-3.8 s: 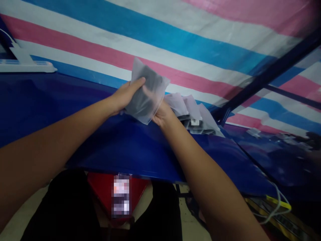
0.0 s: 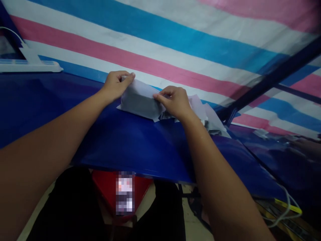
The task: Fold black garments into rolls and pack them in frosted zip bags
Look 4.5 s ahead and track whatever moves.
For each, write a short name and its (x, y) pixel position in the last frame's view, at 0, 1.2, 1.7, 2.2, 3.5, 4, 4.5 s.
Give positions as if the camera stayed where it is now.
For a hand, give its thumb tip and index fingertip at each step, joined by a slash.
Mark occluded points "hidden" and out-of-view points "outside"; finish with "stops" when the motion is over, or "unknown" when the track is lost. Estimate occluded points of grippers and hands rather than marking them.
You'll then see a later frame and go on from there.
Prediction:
black rolled garment: (140, 104) (142, 104) (140, 107) (142, 107) (137, 109) (146, 110) (157, 122)
frosted zip bag: (141, 100) (143, 100) (142, 103) (143, 102) (138, 106) (146, 105) (157, 117)
right hand: (154, 96)/(158, 99) (156, 95)/(158, 101) (149, 95)/(145, 98) (154, 96)/(154, 98) (142, 108)/(151, 110) (155, 95)/(157, 94) (153, 91)/(153, 95)

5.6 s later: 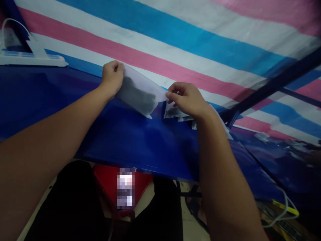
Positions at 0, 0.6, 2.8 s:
black rolled garment: (136, 96) (136, 106) (147, 113)
frosted zip bag: (138, 91) (137, 102) (147, 111)
left hand: (130, 55)/(120, 73) (134, 77)/(129, 83) (151, 99)/(149, 104)
right hand: (166, 95)/(168, 97) (152, 100)/(157, 106) (133, 187)/(134, 172)

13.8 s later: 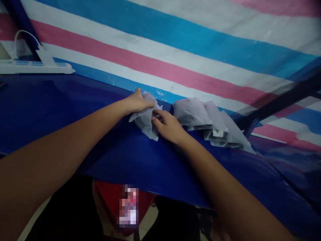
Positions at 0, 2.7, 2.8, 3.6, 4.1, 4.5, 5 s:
black rolled garment: (146, 120) (78, 84) stops
frosted zip bag: (146, 118) (78, 85) stops
left hand: (153, 106)/(143, 93) (127, 96)/(129, 95) (128, 97)/(129, 96) (128, 99)/(129, 99) stops
right hand: (154, 117)/(150, 114) (132, 229)/(121, 216) (141, 198)/(136, 185) (128, 200)/(129, 189) (131, 201)/(134, 181) (131, 202)/(133, 184) (130, 200)/(131, 186)

